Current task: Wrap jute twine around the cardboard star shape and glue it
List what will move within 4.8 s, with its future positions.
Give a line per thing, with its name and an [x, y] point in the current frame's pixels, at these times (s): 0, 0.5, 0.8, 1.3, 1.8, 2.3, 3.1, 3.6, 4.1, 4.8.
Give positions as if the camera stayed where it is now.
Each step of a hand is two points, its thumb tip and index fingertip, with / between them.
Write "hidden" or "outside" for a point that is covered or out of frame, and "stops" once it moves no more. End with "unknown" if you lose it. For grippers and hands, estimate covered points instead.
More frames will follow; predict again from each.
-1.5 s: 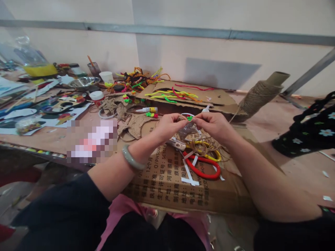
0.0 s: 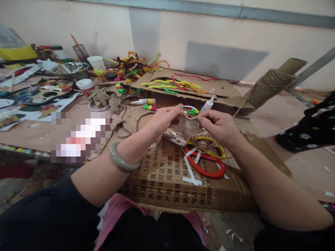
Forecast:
star shape edged with jute twine: [187, 125] [185, 133] [186, 136] [187, 137] [188, 138] [182, 130] [184, 129] [185, 131] [188, 136] [183, 132]
left hand: [185, 103]/[180, 118] [194, 120]/[187, 127] [191, 129]/[189, 132] [191, 129]/[190, 131] [191, 128]/[192, 131] [186, 120]/[186, 123] [190, 115]/[188, 119] [190, 117]/[187, 118] [195, 127]/[193, 127] [190, 121]/[187, 121]
right hand: [196, 119]/[195, 123] [195, 125]/[192, 129] [192, 126]/[190, 129] [194, 125]/[193, 129] [194, 126]/[191, 128] [196, 121]/[192, 119] [193, 121]/[189, 120] [194, 124]/[190, 120] [194, 124]/[193, 125] [190, 126]/[193, 121]

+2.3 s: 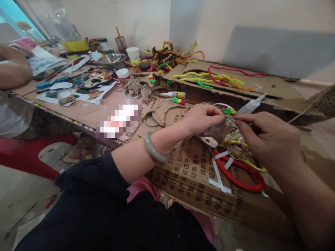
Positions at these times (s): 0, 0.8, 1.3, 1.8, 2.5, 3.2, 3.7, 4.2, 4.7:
star shape edged with jute twine: [216, 130] [219, 129] [220, 130] [223, 137] [217, 131] [217, 130] [219, 130] [224, 136] [222, 139]
left hand: [224, 119]/[223, 122] [231, 114]/[226, 117] [231, 116]/[226, 117] [236, 128]/[233, 128] [229, 120]/[224, 120] [228, 118]/[222, 118] [230, 118]/[224, 118] [239, 123]/[232, 120] [228, 132]/[228, 131]
right hand: [236, 122]/[231, 119] [233, 121]/[227, 120] [236, 124]/[229, 120] [235, 125]/[232, 126] [228, 126]/[231, 121] [239, 125]/[230, 124] [233, 123]/[226, 121] [237, 127]/[231, 131] [233, 132]/[225, 135]

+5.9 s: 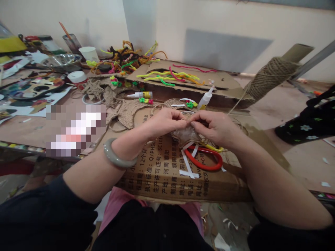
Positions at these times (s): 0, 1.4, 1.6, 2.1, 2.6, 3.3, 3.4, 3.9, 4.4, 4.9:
star shape edged with jute twine: [186, 132] [184, 131] [183, 134] [181, 134] [183, 134] [197, 113] [196, 112] [198, 111] [196, 112] [193, 115]
left hand: [191, 124]/[185, 127] [191, 125]/[186, 128] [193, 127]/[187, 133] [188, 124]/[185, 128] [190, 124]/[187, 129] [190, 112]/[182, 120] [187, 114]/[182, 119] [188, 116]/[183, 119] [191, 110]/[184, 118] [191, 105]/[184, 118]
right hand: [193, 123]/[189, 126] [193, 124]/[196, 130] [193, 126]/[196, 132] [195, 117]/[192, 121] [191, 119]/[191, 124] [209, 103]/[211, 108] [210, 102]/[211, 107] [211, 100]/[213, 104] [207, 101]/[212, 106] [203, 103]/[209, 108]

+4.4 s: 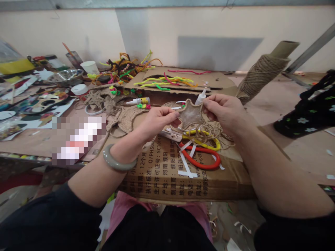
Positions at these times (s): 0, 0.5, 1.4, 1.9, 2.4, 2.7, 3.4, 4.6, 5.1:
star shape edged with jute twine: [190, 114] [188, 116] [188, 112] [190, 109] [190, 107] [185, 110] [188, 107] [188, 112] [186, 116]
left hand: [184, 112]/[179, 120] [183, 107]/[179, 120] [185, 114]/[176, 122] [186, 108]/[180, 119] [184, 107]/[180, 118] [188, 116]/[184, 119] [171, 95]/[173, 108] [178, 102]/[176, 112] [181, 105]/[177, 116]
right hand: [200, 103]/[204, 107] [196, 104]/[201, 109] [196, 102]/[201, 107] [199, 97]/[204, 104] [203, 99]/[205, 103] [198, 99]/[200, 105] [202, 99]/[203, 103] [199, 105]/[200, 106] [198, 108]/[198, 109]

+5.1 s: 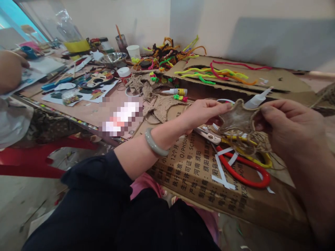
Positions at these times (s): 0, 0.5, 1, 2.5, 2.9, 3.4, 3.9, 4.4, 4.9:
star shape edged with jute twine: [237, 118] [227, 132] [225, 139] [225, 124] [227, 121] [226, 120] [225, 120] [225, 121] [233, 126]
left hand: [236, 103]/[227, 115] [249, 109]/[226, 123] [239, 126]/[229, 134] [232, 114]/[230, 116] [234, 107]/[232, 111] [236, 103]/[232, 107] [235, 103]/[232, 107] [239, 104]/[231, 108] [242, 110]/[237, 112]
right hand: [256, 111]/[257, 112] [239, 120]/[241, 122] [234, 125]/[235, 128] [243, 118]/[234, 116] [239, 119]/[228, 111] [237, 121]/[225, 109] [237, 122]/[225, 110] [240, 123]/[224, 113] [251, 116]/[242, 110]

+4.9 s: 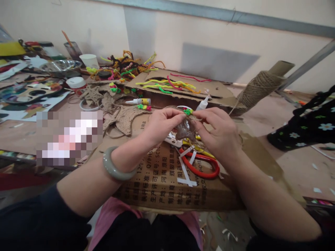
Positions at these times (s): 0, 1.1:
left hand: [188, 115]/[187, 117] [189, 122]/[192, 124]

